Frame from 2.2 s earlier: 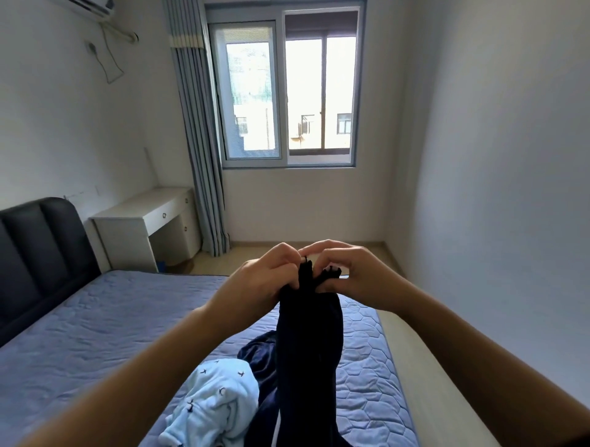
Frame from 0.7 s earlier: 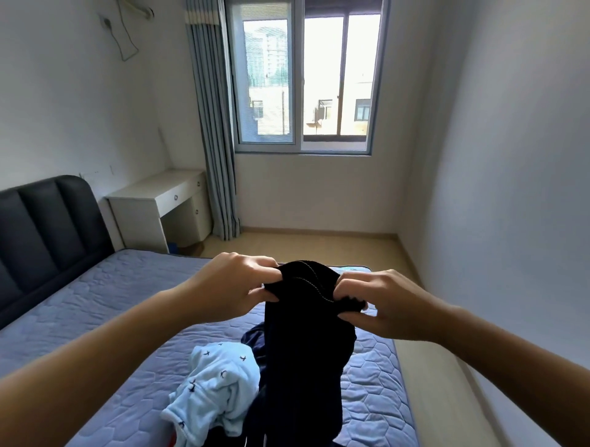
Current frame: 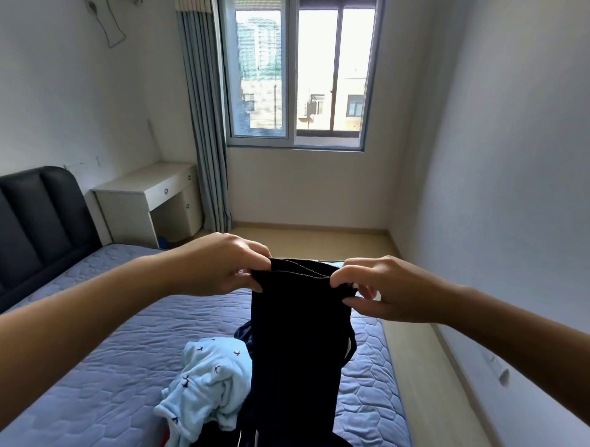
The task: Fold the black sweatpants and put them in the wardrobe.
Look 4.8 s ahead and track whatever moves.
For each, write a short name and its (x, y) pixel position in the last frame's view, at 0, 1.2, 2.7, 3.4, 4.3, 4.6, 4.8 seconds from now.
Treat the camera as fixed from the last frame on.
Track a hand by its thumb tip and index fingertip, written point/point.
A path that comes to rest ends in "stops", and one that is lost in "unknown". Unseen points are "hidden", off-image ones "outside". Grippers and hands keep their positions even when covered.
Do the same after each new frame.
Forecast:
black sweatpants with white stripes: (300, 355) (304, 258) (401, 208) (407, 364) outside outside outside
left hand: (265, 284)/(269, 282) (290, 131)/(293, 114) (377, 107)/(372, 108) (371, 358)/(375, 351) outside outside outside/(367, 437)
right hand: (344, 295)/(331, 285) (357, 146)/(371, 140) (418, 110)/(429, 111) (428, 375)/(439, 372) outside outside outside

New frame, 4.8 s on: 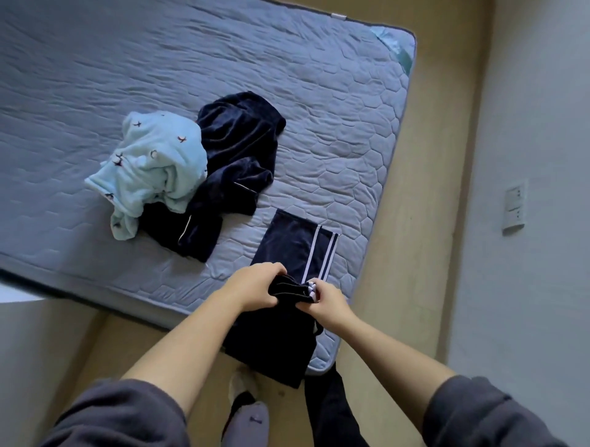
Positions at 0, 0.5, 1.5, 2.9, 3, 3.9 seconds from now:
black sweatpants with white stripes: (284, 304) (279, 293) (289, 294) (259, 123) (252, 63) hidden
left hand: (275, 296)/(285, 275) (265, 294)/(271, 288) (275, 293)/(283, 299) outside outside unknown
right hand: (298, 304)/(307, 298) (305, 265)/(309, 266) (330, 243)/(329, 245) (363, 115)/(332, 61) outside unknown

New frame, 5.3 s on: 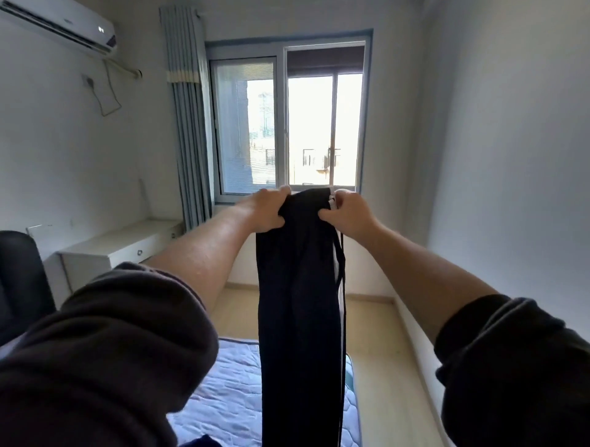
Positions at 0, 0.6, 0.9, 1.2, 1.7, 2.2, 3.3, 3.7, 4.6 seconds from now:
black sweatpants with white stripes: (301, 318) (281, 396) outside hidden outside outside outside outside outside
left hand: (281, 217)/(285, 204) (246, 340)/(247, 327) outside unknown
right hand: (320, 214)/(330, 213) (309, 346)/(319, 340) outside unknown

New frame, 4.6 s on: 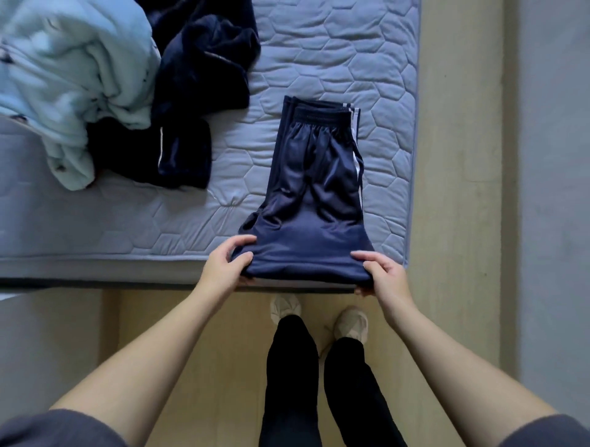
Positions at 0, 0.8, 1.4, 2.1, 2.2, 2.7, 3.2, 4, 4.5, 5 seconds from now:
black sweatpants with white stripes: (312, 198) (325, 141) (331, 184) hidden hidden hidden hidden hidden hidden hidden
left hand: (249, 255)/(257, 239) (301, 137)/(267, 122) (304, 176)/(300, 178) unknown
right hand: (365, 264)/(351, 250) (349, 139)/(373, 128) (358, 186)/(353, 187) unknown

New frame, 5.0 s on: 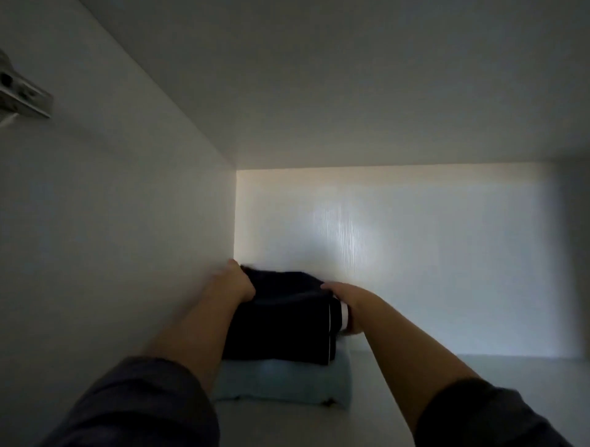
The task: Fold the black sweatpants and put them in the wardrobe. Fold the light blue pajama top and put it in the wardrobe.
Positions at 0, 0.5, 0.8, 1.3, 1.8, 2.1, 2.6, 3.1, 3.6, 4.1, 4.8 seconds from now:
black sweatpants with white stripes: (284, 300) (284, 302) (282, 298) (290, 300) (285, 307) (281, 310) (282, 308) (272, 318) hidden hidden hidden
left hand: (250, 286)/(230, 265) (298, 346)/(301, 300) (295, 313)/(291, 319) (291, 289)/(286, 274) (268, 296)/(257, 282) (275, 300)/(271, 282) (280, 295)/(264, 289) (403, 406)/(368, 369) unknown
right hand: (318, 290)/(322, 305) (321, 306)/(327, 308) (323, 308)/(324, 317) (311, 302)/(312, 301) (296, 307)/(310, 292) (290, 307)/(306, 287) (308, 326)/(309, 308) outside unknown

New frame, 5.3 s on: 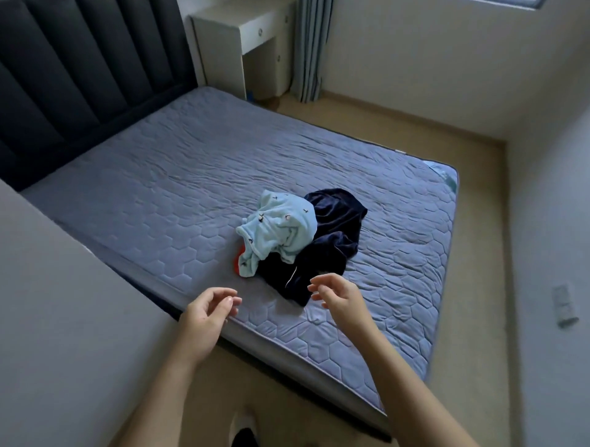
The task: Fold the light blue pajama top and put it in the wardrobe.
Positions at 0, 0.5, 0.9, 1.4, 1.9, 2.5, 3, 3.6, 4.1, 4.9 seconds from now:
light blue pajama top: (278, 228) (278, 228) (278, 225) (281, 207) (331, 246) (318, 269) (331, 290) (323, 282) (308, 278) (275, 243)
navy velvet pajama garment: (330, 235) (330, 235) (330, 235) (330, 235) (330, 235) (330, 235) (330, 235) (319, 224) (306, 231) (230, 213)
red garment: (239, 261) (239, 261) (239, 261) (239, 261) (239, 261) (239, 261) (239, 261) (261, 239) (264, 230) (181, 197)
left hand: (228, 300)/(238, 296) (246, 233)/(250, 231) (247, 235)/(246, 230) (293, 189)/(295, 192) (314, 235)/(317, 238) (281, 248)/(281, 243) (295, 251)/(285, 242) (285, 250)/(280, 251) (265, 245)/(262, 246) (200, 204)/(194, 201)
right hand: (321, 288)/(310, 284) (297, 236)/(290, 234) (266, 243)/(276, 239) (281, 212)/(288, 201) (393, 248)/(392, 236) (311, 261)/(318, 237) (351, 291)/(354, 290) (339, 263)/(338, 261) (312, 241)/(324, 241) (221, 209)/(228, 202)

